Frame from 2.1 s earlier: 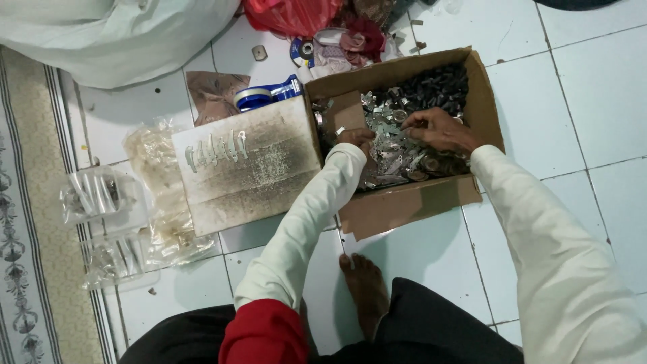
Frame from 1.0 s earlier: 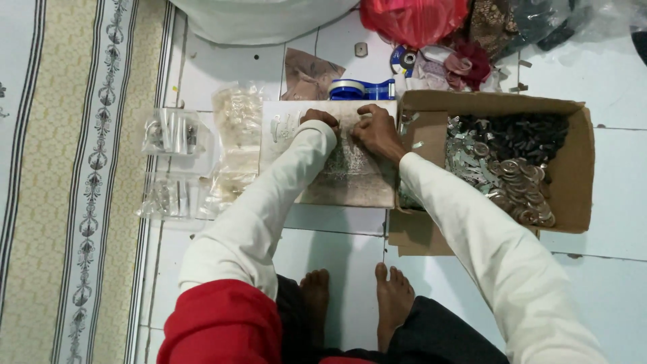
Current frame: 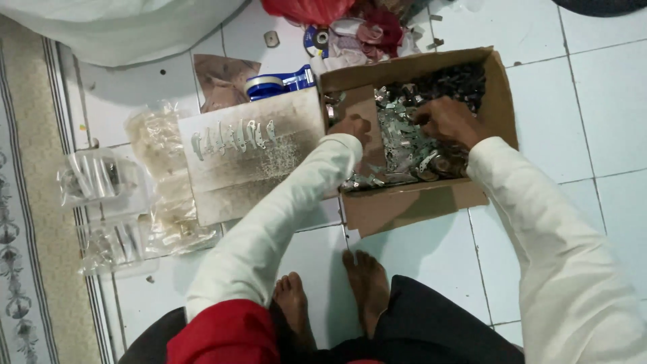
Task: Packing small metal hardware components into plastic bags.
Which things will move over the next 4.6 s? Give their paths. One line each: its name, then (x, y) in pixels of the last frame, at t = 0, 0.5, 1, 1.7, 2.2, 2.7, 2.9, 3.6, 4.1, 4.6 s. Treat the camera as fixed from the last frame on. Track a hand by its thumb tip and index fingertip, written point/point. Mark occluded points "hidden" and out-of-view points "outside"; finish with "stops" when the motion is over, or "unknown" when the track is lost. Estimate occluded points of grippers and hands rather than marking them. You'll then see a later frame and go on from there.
curved metal blade: hidden hidden hidden (402, 127) (270, 102) (274, 106) (273, 104) (278, 124) stops
curved metal blade: hidden hidden hidden (409, 103) (328, 103) (286, 106) (280, 107) (290, 121) stops
left hand: (366, 138)/(365, 135) (388, 154)/(389, 151) (391, 156)/(388, 155) (396, 133)/(397, 129) (273, 114)/(271, 109) (275, 119)/(274, 118) (272, 120)/(269, 119) (369, 156)/(368, 152) (380, 162)/(377, 160) (382, 148)/(382, 146)
right hand: (427, 129)/(416, 123) (409, 156)/(406, 147) (413, 139)/(411, 135) (414, 103)/(416, 98) (330, 106)/(336, 95) (282, 110)/(288, 102) (281, 106)/(285, 97) (389, 149)/(390, 144) (398, 162)/(396, 152) (401, 145)/(401, 142)

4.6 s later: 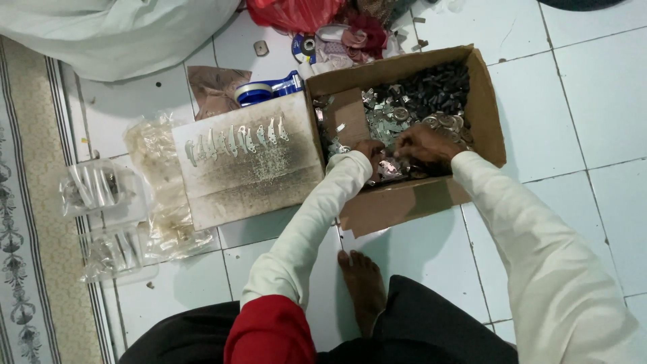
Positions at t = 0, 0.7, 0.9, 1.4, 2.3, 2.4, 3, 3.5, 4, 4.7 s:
curved metal blade: hidden (366, 122) (335, 120) (228, 179) (185, 196) (187, 194) (206, 207) stops
curved metal blade: hidden (370, 117) (340, 116) (224, 177) (188, 202) (189, 197) (216, 204) stops
left hand: (381, 157)/(381, 156) (363, 134)/(361, 132) (335, 133)/(333, 133) (246, 173)/(247, 173) (208, 201)/(208, 199) (208, 201)/(207, 201) (306, 168)/(305, 164) (388, 179)/(386, 175) (395, 170)/(394, 160) (389, 154)/(387, 151)
right hand: (399, 154)/(398, 152) (369, 121)/(367, 116) (338, 126)/(341, 117) (234, 178)/(243, 165) (206, 195)/(211, 185) (205, 192)/(210, 180) (373, 133)/(371, 127) (408, 179)/(402, 173) (411, 164)/(411, 158) (408, 145)/(408, 138)

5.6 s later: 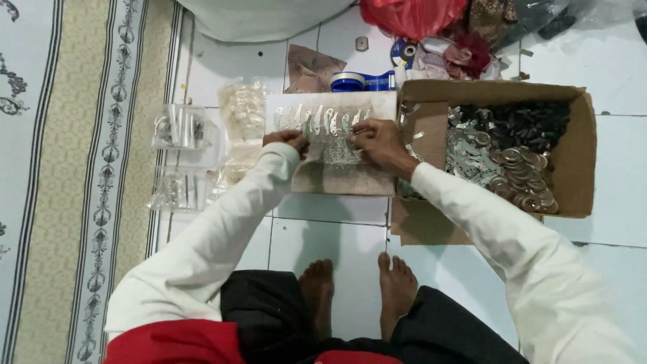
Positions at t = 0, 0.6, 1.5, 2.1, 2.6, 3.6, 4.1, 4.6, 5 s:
curved metal blade: (306, 131) (303, 150) (294, 156) stops
curved metal blade: (352, 133) (314, 152) (304, 157) stops
curved metal blade: hidden hidden hidden hidden hidden (453, 152) (327, 120) (305, 145) (304, 147)
curved metal blade: hidden hidden hidden hidden hidden (472, 155) (390, 136) (320, 147) (316, 152)
left hand: (308, 138)/(306, 135) (302, 159)/(299, 156) (428, 174)/(426, 174) (438, 188)/(437, 185) (427, 179)/(427, 180) (449, 161)/(453, 153) (324, 130)/(327, 118) (304, 149)/(302, 142) (300, 142)/(299, 137)
right hand: (354, 138)/(356, 130) (311, 151)/(313, 146) (480, 167)/(481, 164) (474, 178)/(478, 183) (481, 178)/(483, 176) (476, 157)/(480, 154) (394, 142)/(396, 133) (316, 153)/(315, 145) (321, 148)/(323, 142)

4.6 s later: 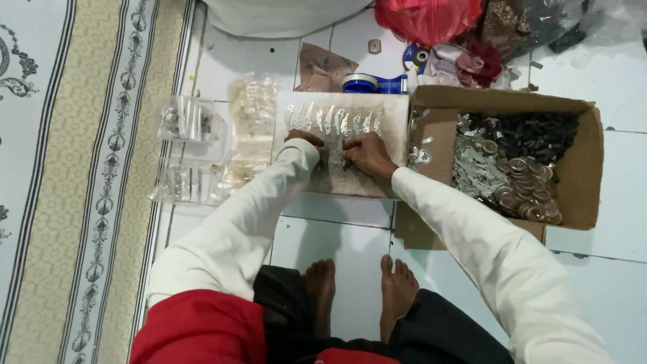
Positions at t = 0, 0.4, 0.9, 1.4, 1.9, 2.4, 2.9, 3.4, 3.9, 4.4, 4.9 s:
curved metal blade: (326, 148) (325, 149) (347, 165) stops
curved metal blade: (342, 151) (337, 155) (358, 165) stops
curved metal blade: hidden hidden hidden hidden hidden (478, 164) (471, 164) (370, 134) (350, 151) (359, 158) (370, 166)
curved metal blade: hidden hidden hidden hidden hidden (496, 172) (486, 166) (428, 148) (362, 156) (379, 166) (379, 166)
left hand: (324, 151)/(322, 145) (321, 144)/(320, 139) (398, 159)/(399, 155) (465, 203)/(465, 205) (473, 180)/(473, 181) (462, 157)/(461, 159) (459, 159)/(458, 158) (363, 144)/(364, 137) (344, 161)/(344, 153) (367, 131)/(366, 130) (479, 188)/(479, 187)
right hand: (343, 156)/(342, 148) (348, 151)/(350, 145) (483, 164)/(481, 158) (502, 188)/(503, 194) (502, 187)/(504, 182) (494, 170)/(499, 172) (479, 177)/(483, 171) (431, 157)/(433, 145) (367, 164)/(363, 157) (450, 137)/(452, 130) (517, 204)/(514, 198)

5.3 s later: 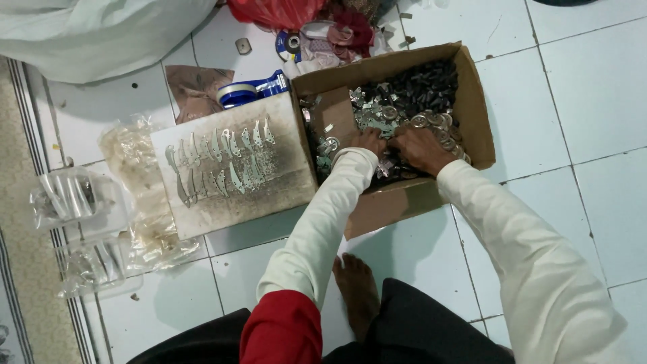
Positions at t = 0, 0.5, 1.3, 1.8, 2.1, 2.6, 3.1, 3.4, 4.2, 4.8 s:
curved metal blade: hidden (357, 140) (250, 162) (245, 160) (245, 160) (245, 160) hidden hidden hidden hidden
curved metal blade: hidden (387, 128) (255, 165) (244, 169) stops
small clear plastic bag: hidden hidden hidden hidden hidden hidden (173, 201) (159, 196) (110, 127) (161, 213)
left hand: (381, 145)/(379, 144) (357, 143)/(357, 136) (259, 160)/(257, 153) (239, 145)/(239, 142) (183, 138)/(182, 140) (97, 194)/(74, 189) (159, 203)/(164, 182) (150, 193)/(156, 189) (126, 125)/(142, 119) (145, 172)/(142, 158)
right hand: (393, 144)/(396, 146) (391, 136)/(392, 124) (272, 161)/(272, 154) (276, 145)/(273, 137) (289, 131)/(288, 127) (260, 125)/(268, 133) (243, 153)/(248, 156) (243, 156)/(247, 157) (119, 168)/(123, 132) (171, 177)/(166, 167)

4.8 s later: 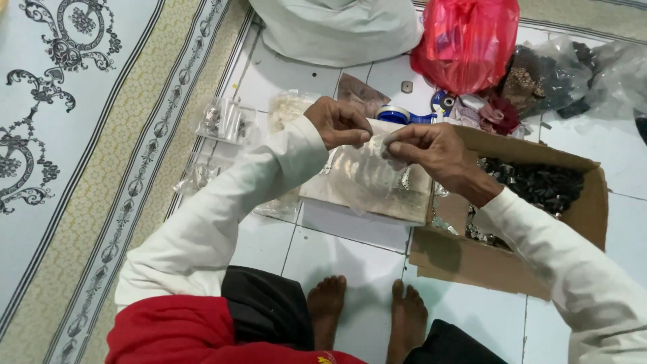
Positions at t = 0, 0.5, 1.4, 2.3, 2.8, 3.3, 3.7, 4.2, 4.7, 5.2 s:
small clear plastic bag: (364, 167) (383, 150) (358, 93) (352, 101) (354, 111) (354, 112) (358, 113) (341, 108) (342, 119) (337, 123)
left hand: (369, 138)/(370, 130) (394, 122)/(369, 120) (362, 90)/(344, 79) (340, 94)/(342, 88) (348, 118)/(353, 105) (345, 111)/(347, 99) (341, 111)/(344, 104) (325, 107)/(323, 99) (326, 118)/(324, 104) (324, 116)/(321, 109)
right hand: (390, 147)/(386, 141) (385, 144)/(397, 137) (364, 97)/(376, 96) (361, 105)/(368, 102) (360, 120)/(353, 111) (357, 126)/(350, 98) (375, 112)/(370, 100) (403, 151)/(405, 150) (400, 154)/(405, 150) (407, 154)/(409, 150)

